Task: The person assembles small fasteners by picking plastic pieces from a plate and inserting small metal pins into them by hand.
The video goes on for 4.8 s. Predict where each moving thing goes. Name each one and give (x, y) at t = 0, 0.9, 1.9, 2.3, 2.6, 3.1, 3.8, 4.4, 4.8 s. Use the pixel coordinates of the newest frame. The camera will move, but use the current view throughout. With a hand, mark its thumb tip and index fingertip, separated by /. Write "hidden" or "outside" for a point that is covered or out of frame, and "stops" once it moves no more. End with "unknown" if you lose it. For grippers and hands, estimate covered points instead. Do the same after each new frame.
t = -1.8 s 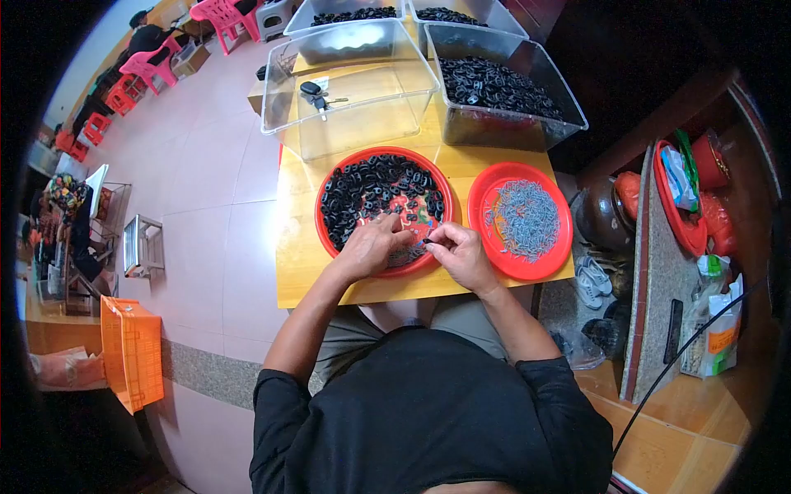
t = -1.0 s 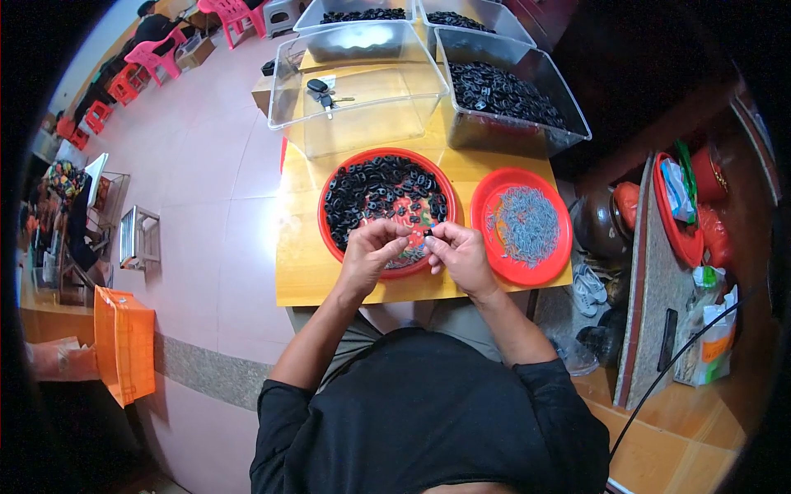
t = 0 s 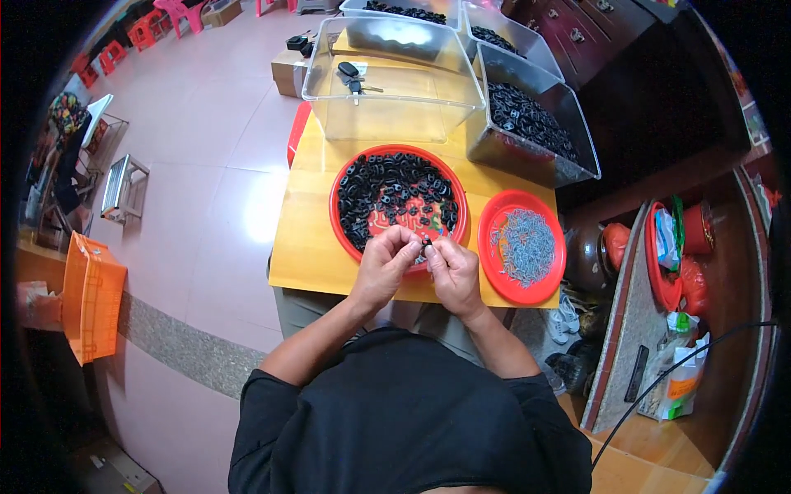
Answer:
small black plastic insert: (426, 243) (429, 245) (436, 247) (426, 247) (419, 249) (417, 251) (410, 257) (407, 261) (406, 264)
black plastic buckle frame: hidden hidden (391, 249) (400, 256) (407, 252) (408, 256) (408, 259) (406, 263) (406, 266)
left hand: (419, 242)/(419, 247) (352, 236)/(350, 235) (383, 257)/(383, 247) (395, 261)/(396, 252) (401, 257)/(402, 253) (408, 262)/(406, 262) (399, 254)/(411, 265) (400, 258)/(409, 274) (404, 260)/(410, 275)
right hand: (430, 249)/(431, 255) (433, 248)/(431, 251) (440, 250)/(438, 252) (431, 250)/(428, 251) (424, 249)/(422, 252) (423, 252)/(424, 257) (416, 260)/(413, 250) (407, 274)/(411, 251) (408, 276)/(408, 259)

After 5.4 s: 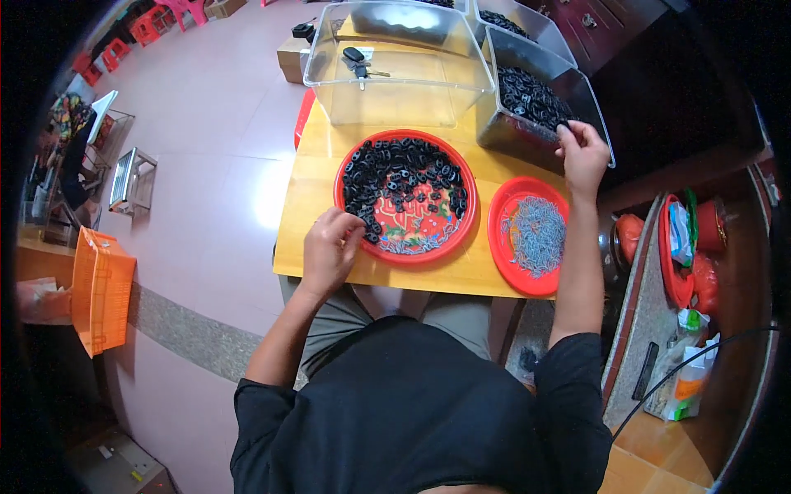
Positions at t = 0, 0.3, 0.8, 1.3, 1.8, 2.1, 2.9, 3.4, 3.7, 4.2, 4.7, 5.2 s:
small black plastic insert: hidden hidden hidden hidden hidden hidden (400, 208) (400, 208) (397, 214) (402, 218) (401, 224) (407, 223)
small metal pin: hidden hidden hidden hidden hidden hidden hidden (385, 219) (391, 218) (396, 223) stops
left hand: (359, 231)/(358, 229) (373, 228)/(372, 225) (376, 223)/(373, 216) (376, 224)/(372, 219) (381, 218)/(380, 213) (382, 217)/(385, 210) (376, 213)/(370, 221) (382, 220)/(382, 225) (384, 217)/(386, 219) (391, 224)/(394, 225) (394, 228)/(393, 229) (396, 229)/(397, 229)
right hand: (560, 127)/(565, 122) (554, 128)/(558, 117) (404, 226)/(403, 220) (405, 229)/(405, 225) (422, 215)/(423, 213) (421, 214)/(422, 207) (402, 200)/(406, 194) (405, 200)/(410, 199) (404, 219)/(408, 221) (409, 223)/(411, 227) (408, 230)/(410, 232) (412, 229)/(412, 234)

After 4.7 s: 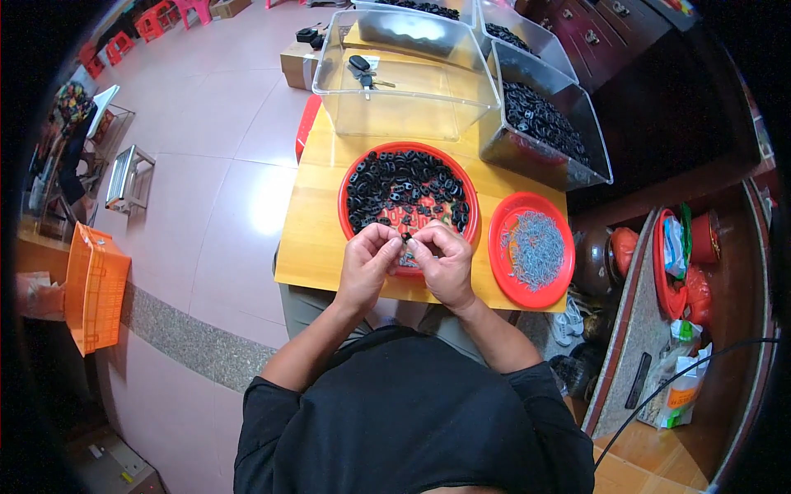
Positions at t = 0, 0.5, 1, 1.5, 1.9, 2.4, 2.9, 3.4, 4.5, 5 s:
small black plastic insert: (407, 236) (412, 235) (414, 239) (414, 248) (443, 243) (451, 248) (460, 245) (463, 248) (440, 238) (441, 242)
black plastic buckle frame: hidden hidden hidden hidden hidden hidden (411, 213) (430, 233) (425, 237) (434, 243)
left hand: (399, 240)/(398, 240) (402, 241)/(403, 241) (403, 245)/(401, 248) (406, 250)/(401, 256) (360, 215)/(360, 211) (387, 217)/(383, 214) (410, 221)/(406, 213) (426, 239)/(427, 237) (420, 242)/(422, 238) (430, 249)/(431, 249)
right hand: (413, 242)/(416, 244) (417, 241)/(417, 246) (416, 247)/(417, 247) (417, 253)/(420, 258) (445, 250)/(446, 253) (452, 250)/(454, 252) (462, 250)/(465, 250) (467, 252)/(466, 256) (443, 245)/(444, 248) (443, 249)/(445, 252)

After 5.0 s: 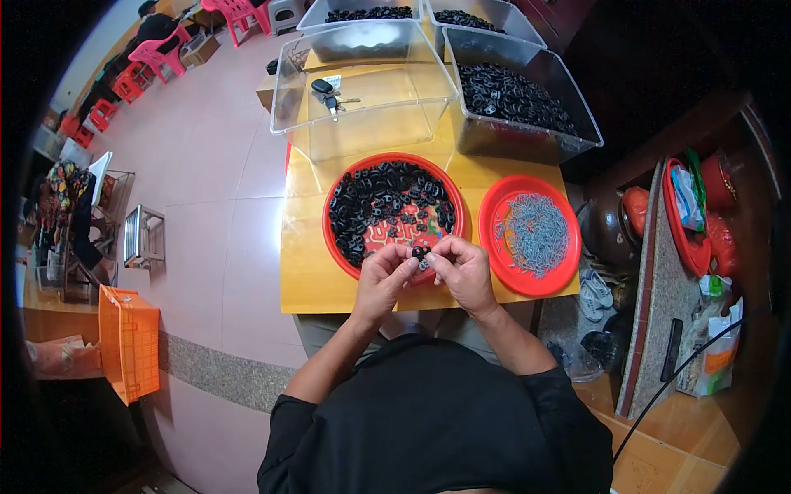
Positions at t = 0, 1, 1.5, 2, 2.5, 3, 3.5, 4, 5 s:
small black plastic insert: (426, 249) (424, 258) (426, 257) (433, 257) (433, 260) (427, 263) (422, 261) (420, 264) (421, 288)
black plastic buckle frame: (418, 252) (417, 255) (415, 256) (407, 253) (409, 255) (412, 258) (415, 259) (416, 264) (418, 288)
left hand: (415, 259)/(416, 259) (413, 263)/(409, 265) (413, 264)/(409, 265) (404, 255)/(404, 260) (404, 257)/(405, 261) (408, 261)/(409, 265) (411, 263)/(410, 265) (412, 268)/(411, 272) (416, 288)/(413, 294)
right hand: (429, 256)/(432, 259) (426, 263)/(430, 269) (428, 264)/(432, 268) (437, 263)/(435, 251) (437, 261)/(434, 255) (432, 262)/(429, 258) (429, 263)/(428, 259) (426, 268)/(421, 255) (422, 292)/(415, 282)

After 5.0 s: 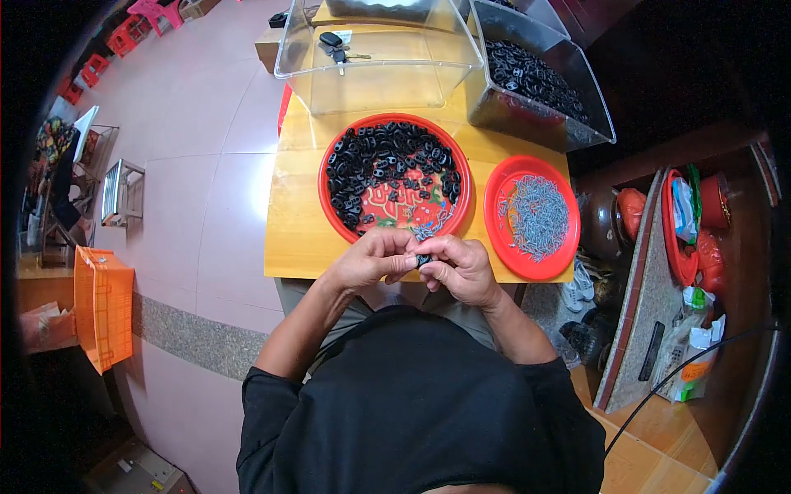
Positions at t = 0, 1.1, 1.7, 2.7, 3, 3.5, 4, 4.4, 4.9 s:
small black plastic insert: hidden (393, 196) (407, 186) (455, 216) (450, 216) (441, 223) (420, 220) stops
left hand: (420, 258)/(415, 265) (350, 235)/(348, 239) (358, 236)/(354, 240) (398, 212)/(392, 209) (404, 207)/(397, 203) (399, 219)/(394, 215) (415, 224)/(409, 226) (411, 221)/(406, 223) (410, 215)/(407, 217)
right hand: (424, 263)/(418, 252) (411, 196)/(405, 190) (413, 189)/(414, 183) (454, 217)/(455, 221) (450, 219)/(449, 220) (443, 222)/(443, 225) (426, 221)/(422, 222) (418, 223)/(417, 224) (419, 221)/(417, 221)

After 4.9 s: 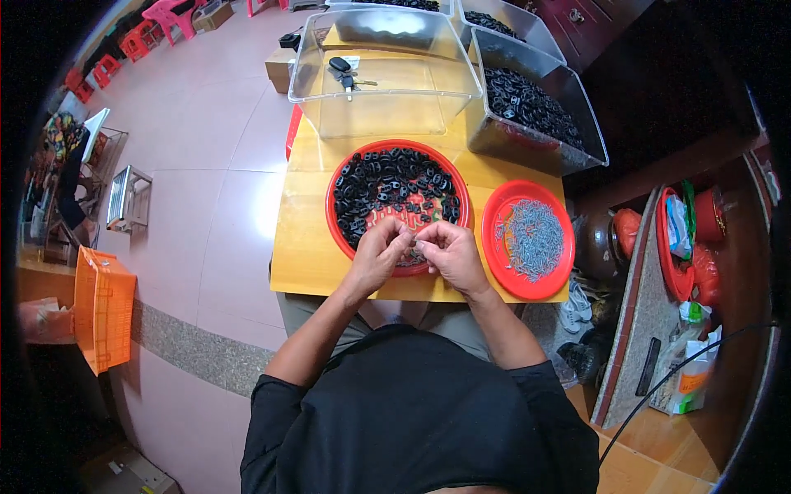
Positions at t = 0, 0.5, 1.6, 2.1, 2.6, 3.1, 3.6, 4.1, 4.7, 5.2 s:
small black plastic insert: (417, 241) (420, 244) (423, 238) (422, 250) (422, 243) (435, 240) (442, 241) (444, 242) stops
small metal pin: (412, 237) (416, 244) (417, 242) (418, 252) (418, 246) hidden hidden hidden hidden hidden
left hand: (411, 237)/(408, 239) (415, 245)/(409, 245) (414, 246)/(410, 246) (417, 253)/(413, 254) (415, 247)/(412, 249) (336, 233)/(338, 235) (369, 237)/(364, 236) (365, 234)/(364, 228) (376, 203)/(374, 198) (386, 204)/(387, 199)
right hand: (419, 242)/(418, 242) (422, 245)/(422, 243) (428, 241)/(426, 235) (426, 248)/(426, 243) (426, 243)/(427, 238) (437, 242)/(433, 233) (445, 245)/(441, 237) (446, 246)/(443, 239) (450, 243)/(449, 239) (453, 242)/(452, 237)

